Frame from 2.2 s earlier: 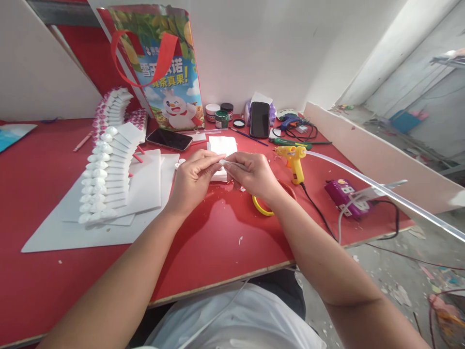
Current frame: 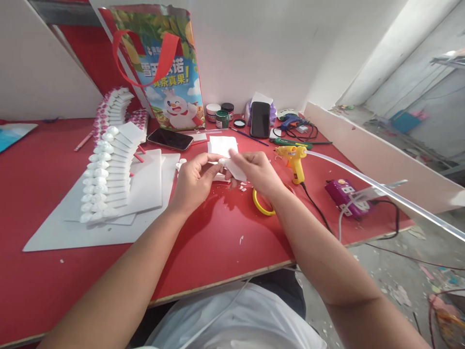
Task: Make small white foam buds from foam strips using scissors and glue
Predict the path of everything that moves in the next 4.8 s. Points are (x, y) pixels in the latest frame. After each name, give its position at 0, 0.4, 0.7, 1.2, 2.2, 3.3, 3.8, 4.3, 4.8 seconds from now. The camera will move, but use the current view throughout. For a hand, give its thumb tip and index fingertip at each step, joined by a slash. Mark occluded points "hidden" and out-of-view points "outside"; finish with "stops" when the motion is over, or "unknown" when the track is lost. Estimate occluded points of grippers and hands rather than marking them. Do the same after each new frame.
white foam strip bud: (230, 167) (230, 168) (222, 165) (223, 163) (221, 161) (226, 166) (221, 164) stops
right hand: (229, 147)/(228, 172) (230, 154)/(225, 166) (221, 164)/(225, 171) (225, 165)/(231, 175) (221, 156)/(229, 170) (227, 148)/(221, 167) (220, 160)/(222, 170) (223, 164)/(232, 179) (226, 162)/(225, 174)

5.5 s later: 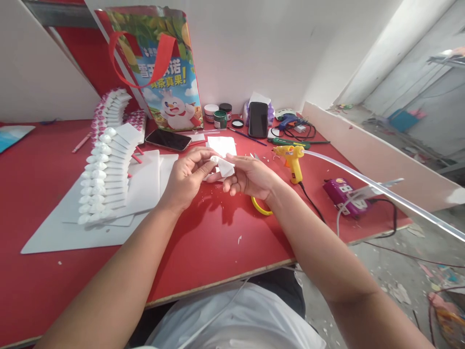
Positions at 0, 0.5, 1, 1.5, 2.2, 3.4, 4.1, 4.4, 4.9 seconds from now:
left hand: (218, 160)/(219, 159) (222, 161)/(222, 160) (223, 159)/(221, 162) (225, 163)/(225, 162) (223, 163)/(224, 163) (222, 162)/(222, 162) (227, 168)/(225, 167) (228, 168)/(223, 166) (220, 164)/(218, 163)
right hand: (225, 152)/(217, 165) (219, 161)/(223, 164) (221, 164)/(225, 170) (222, 161)/(226, 170) (221, 156)/(228, 170) (225, 166)/(225, 172) (227, 170)/(228, 175) (226, 169)/(228, 174) (217, 173)/(218, 171)

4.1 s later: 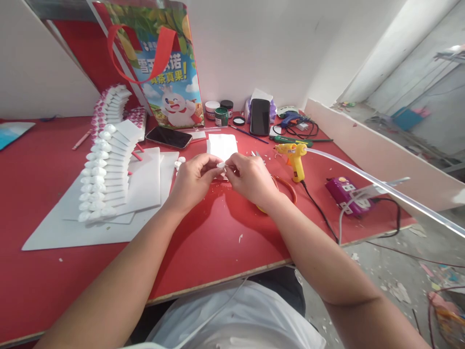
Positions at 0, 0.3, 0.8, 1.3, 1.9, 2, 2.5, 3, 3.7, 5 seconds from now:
white foam strip bud: (221, 166) (220, 166) (215, 163) (207, 160) (221, 165) (221, 165) (221, 164) (218, 162) (214, 163) (218, 164)
yellow hot glue gun: (294, 155) (294, 155) (294, 155) (294, 155) (294, 155) (294, 155) (294, 155) (294, 155) (256, 158) (250, 170)
left hand: (229, 166)/(226, 166) (229, 166)/(224, 164) (221, 162)/(219, 162) (214, 162)/(211, 160) (230, 168)/(229, 163) (230, 167)/(229, 164) (224, 164)/(219, 160) (220, 162)/(215, 159) stops
right hand: (228, 168)/(229, 173) (227, 167)/(230, 172) (218, 171)/(219, 169) (226, 159)/(224, 162) (225, 162)/(227, 167) (225, 163)/(226, 168) (248, 173)/(265, 187) (283, 161)/(292, 169) (248, 160)/(252, 178) (239, 174)/(236, 175)

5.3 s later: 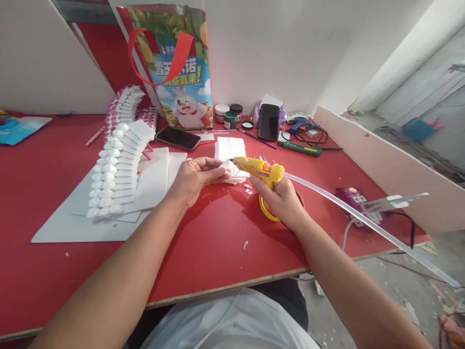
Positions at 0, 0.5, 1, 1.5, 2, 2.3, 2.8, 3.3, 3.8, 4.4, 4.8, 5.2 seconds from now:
white foam strip bud: (227, 168) (228, 168) (231, 168) (234, 175) (236, 179) (237, 180) (235, 179) (236, 178) (234, 177) (233, 171) (230, 170) (233, 175)
yellow hot glue gun: (263, 174) (308, 155) (308, 163) stops
left hand: (230, 168)/(222, 164) (231, 170)/(227, 163) (235, 170)/(228, 164) (242, 177)/(235, 172) (244, 184)/(240, 176) (245, 184)/(239, 179) (247, 182)/(240, 177) (244, 180)/(239, 180) (242, 181)/(236, 182) (236, 168)/(233, 167) (232, 165)/(229, 167) (237, 168)/(235, 170)
right hand: (251, 177)/(253, 187) (291, 154)/(294, 168) (294, 171)/(306, 179) (254, 169)/(251, 171) (240, 175)/(240, 178) (242, 178)/(242, 181) (239, 179)/(241, 185) (247, 176)/(240, 183) (245, 178)/(239, 188) (252, 167)/(242, 175) (241, 176)/(232, 173) (239, 183)/(228, 183)

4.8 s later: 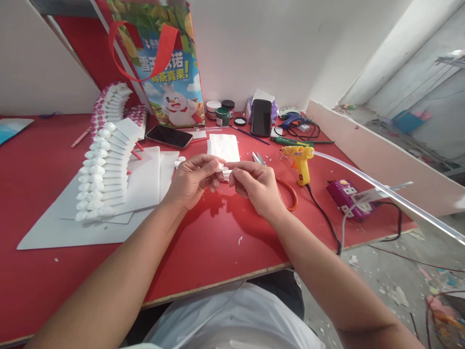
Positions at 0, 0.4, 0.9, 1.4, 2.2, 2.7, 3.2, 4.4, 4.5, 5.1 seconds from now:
left hand: (223, 162)/(221, 164) (228, 164)/(227, 166) (226, 163)/(222, 167) (227, 163)/(220, 171) (236, 168)/(227, 177) (233, 170)/(223, 177) (229, 163)/(223, 167) (235, 172)/(233, 168) (235, 170)/(234, 165) (233, 170)/(232, 164)
right hand: (233, 172)/(223, 169) (231, 179)/(220, 180) (225, 181)/(217, 179) (228, 171)/(231, 179) (230, 171)/(230, 168) (225, 187)/(206, 179) (233, 171)/(236, 179) (228, 165)/(232, 171) (232, 164)/(234, 170) (291, 177)/(297, 187)

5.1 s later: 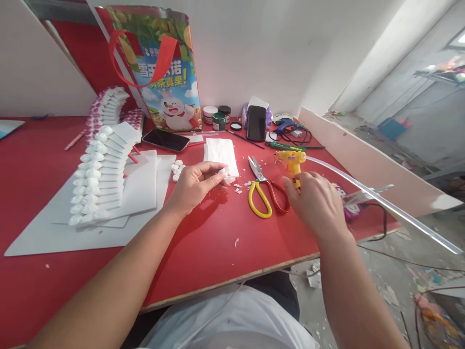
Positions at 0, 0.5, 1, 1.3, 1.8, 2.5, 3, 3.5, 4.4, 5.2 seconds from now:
white foam strip bud: (227, 172) (220, 168) (212, 167) (213, 165) (213, 165) (213, 165) (213, 166) (213, 165) (221, 167) (223, 169)
yellow hot glue gun: (293, 161) (293, 161) (254, 174) (250, 175) (250, 176) (251, 176) (250, 178) (273, 169) (295, 165) (295, 165)
left hand: (230, 174)/(228, 168) (224, 166)/(221, 163) (218, 168)/(214, 165) (218, 167)/(214, 164) (219, 168)/(215, 164) (219, 167)/(214, 163) (220, 168)/(215, 164) (218, 164)/(213, 161) (225, 168)/(218, 163) (228, 172)/(218, 167)
right hand: (285, 180)/(291, 190) (281, 165)/(285, 168) (242, 177)/(244, 190) (239, 180)/(238, 186) (239, 180)/(236, 182) (240, 179)/(240, 187) (238, 181)/(235, 184) (260, 171)/(262, 177) (274, 187)/(269, 180) (235, 175)/(223, 172)

